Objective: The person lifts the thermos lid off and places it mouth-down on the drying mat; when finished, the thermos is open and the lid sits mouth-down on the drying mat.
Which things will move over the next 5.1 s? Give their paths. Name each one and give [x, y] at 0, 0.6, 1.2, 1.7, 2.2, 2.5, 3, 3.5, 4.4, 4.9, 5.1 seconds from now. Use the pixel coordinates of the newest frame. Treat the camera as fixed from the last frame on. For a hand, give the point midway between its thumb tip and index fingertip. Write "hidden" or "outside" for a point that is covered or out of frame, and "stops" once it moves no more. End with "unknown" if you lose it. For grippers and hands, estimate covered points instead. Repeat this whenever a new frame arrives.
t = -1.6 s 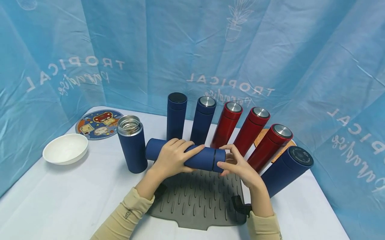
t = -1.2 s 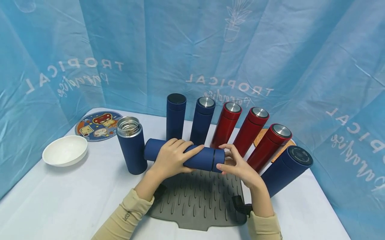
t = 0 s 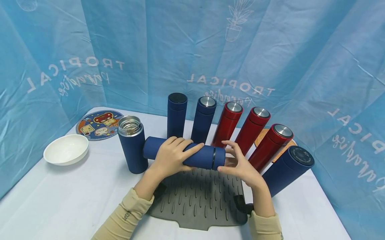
navy blue thermos body: [179, 153] [179, 153] [179, 153] [179, 153] [180, 153] [180, 153] [181, 153] [181, 154] [183, 153] [181, 145] [177, 139]
navy thermos lid with printed black top: [220, 159] [220, 160] [220, 160] [220, 159] [221, 161] [221, 160] [221, 161] [222, 161] [228, 159] [233, 155] [233, 155]
left hand: [196, 157] [196, 157] [196, 157] [195, 157] [196, 157] [196, 157] [196, 157] [196, 157] [197, 156] [189, 146] [183, 140]
right hand: [217, 153] [218, 154] [220, 151] [217, 156] [218, 152] [216, 155] [219, 150] [217, 153] [224, 155] [230, 151] [229, 152]

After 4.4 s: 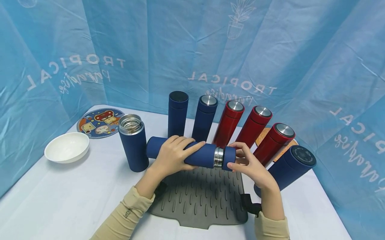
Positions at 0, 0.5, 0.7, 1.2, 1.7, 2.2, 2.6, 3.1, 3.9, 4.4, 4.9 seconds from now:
navy blue thermos body: [183, 152] [181, 144] [178, 138] [166, 133] [162, 133] [158, 130] [154, 124] [150, 123] stops
navy thermos lid with printed black top: [229, 159] [234, 154] [234, 155] [232, 155] [231, 155] [230, 155] [229, 156] [227, 157] [195, 155] [187, 154] [184, 158]
left hand: [197, 155] [190, 145] [183, 139] [167, 128] [162, 128] [157, 122] [150, 116] [145, 114] [144, 114] unknown
right hand: [225, 154] [231, 150] [230, 151] [228, 151] [228, 152] [227, 152] [225, 153] [222, 153] [188, 152] [180, 152] [179, 156]

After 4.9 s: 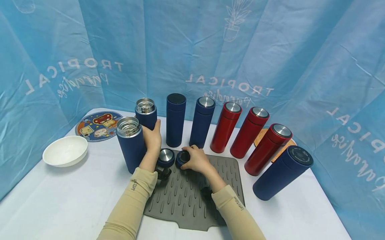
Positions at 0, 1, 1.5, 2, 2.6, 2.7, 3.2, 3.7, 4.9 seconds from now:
left hand: [142, 117] [142, 118] [145, 122] [160, 128] [166, 124] unknown
right hand: [178, 158] [190, 150] [213, 154] [224, 158] [227, 161] stops

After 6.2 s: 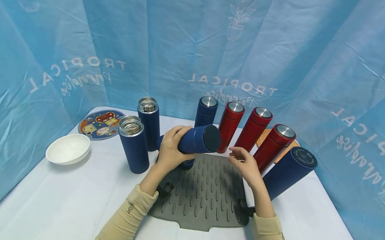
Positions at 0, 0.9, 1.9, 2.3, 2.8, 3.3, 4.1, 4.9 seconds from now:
navy blue thermos body: [182, 141] [183, 151] stops
navy thermos lid with plain black top: [209, 139] [221, 159] stops
left hand: [190, 141] [198, 155] stops
right hand: [225, 153] [215, 152] [215, 155] [215, 158] [216, 152] [217, 153] [218, 151] [217, 156]

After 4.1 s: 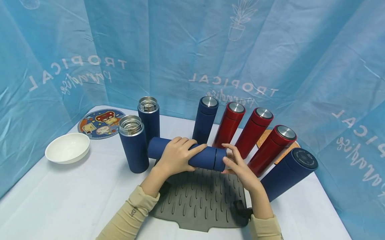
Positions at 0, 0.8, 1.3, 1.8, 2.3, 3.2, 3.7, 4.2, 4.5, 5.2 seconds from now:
right hand: [218, 152] [217, 157] [219, 151] [216, 157] [219, 152] [219, 152] [216, 156] [218, 154] [216, 156] [220, 162]

